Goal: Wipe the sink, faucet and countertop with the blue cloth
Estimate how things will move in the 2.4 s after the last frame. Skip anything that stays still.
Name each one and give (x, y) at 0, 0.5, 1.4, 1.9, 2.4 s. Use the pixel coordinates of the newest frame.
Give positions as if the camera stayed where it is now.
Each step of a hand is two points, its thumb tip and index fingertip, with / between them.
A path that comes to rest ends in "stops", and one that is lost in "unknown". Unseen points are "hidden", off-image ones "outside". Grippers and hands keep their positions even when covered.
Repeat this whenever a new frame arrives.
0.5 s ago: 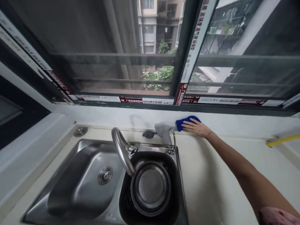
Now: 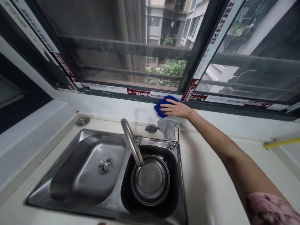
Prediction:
blue cloth: (165, 106) (145, 141) outside outside outside
right hand: (169, 113)/(162, 116) (155, 144)/(143, 142) (178, 160)/(177, 159) unknown

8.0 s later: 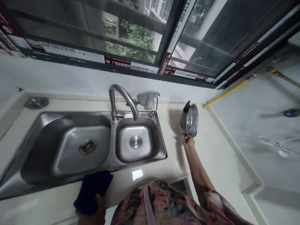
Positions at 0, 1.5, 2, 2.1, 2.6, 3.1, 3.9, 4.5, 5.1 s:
perforated steel steamer pot: (189, 121) (138, 141) stops
gray dishcloth: (146, 99) (146, 99) (146, 99) (146, 99) (146, 99) (145, 101) (145, 101) (158, 96) (138, 145)
left hand: (99, 194)/(82, 200) (94, 196)/(80, 205) (94, 198)/(79, 209) (93, 198)/(78, 209) (94, 198)/(77, 213) (94, 197)/(75, 210) (94, 196)/(79, 206) (94, 197)/(76, 209) (95, 194)/(85, 203)
right hand: (186, 131)/(190, 136) (151, 143)/(149, 147) unknown

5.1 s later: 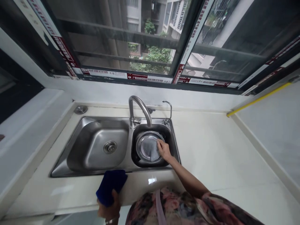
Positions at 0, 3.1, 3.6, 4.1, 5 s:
blue cloth: (112, 186) (139, 102) (140, 116) (135, 113) (136, 110)
left hand: (113, 188)/(105, 194) (136, 95)/(142, 96) (137, 113)/(137, 111) (128, 107)/(134, 110) (127, 104)/(130, 109)

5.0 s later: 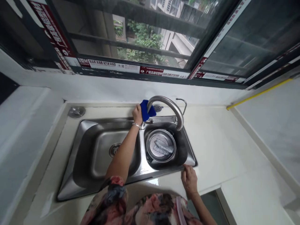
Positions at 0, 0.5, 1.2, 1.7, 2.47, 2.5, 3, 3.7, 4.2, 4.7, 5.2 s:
blue cloth: (147, 110) (141, 123) (144, 124) (144, 126) (139, 139) (138, 140) (143, 122) (142, 126) (149, 140) (136, 127) (146, 119)
left hand: (137, 103)/(140, 108) (139, 122)/(137, 117) (148, 124)/(141, 118) (145, 125)/(140, 119) (137, 133)/(136, 133) (136, 133)/(135, 133) (140, 117)/(140, 119) (141, 122)/(139, 122) (151, 140)/(148, 139) (129, 124)/(134, 123) (150, 119)/(141, 114)
right hand: (185, 171)/(182, 166) (186, 173)/(183, 167) (187, 174)/(184, 169) (187, 173)/(184, 168) (199, 162)/(199, 155) (202, 160)/(202, 152) (202, 156)/(205, 148) stops

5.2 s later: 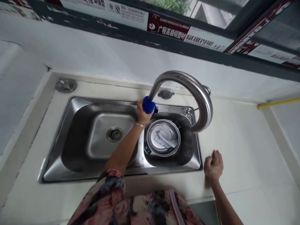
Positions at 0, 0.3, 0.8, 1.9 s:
blue cloth: (149, 105) (149, 105) (145, 111) (143, 104)
left hand: (154, 107)/(144, 98) (153, 108)/(144, 98) (146, 114)/(140, 105) (151, 104)/(147, 101)

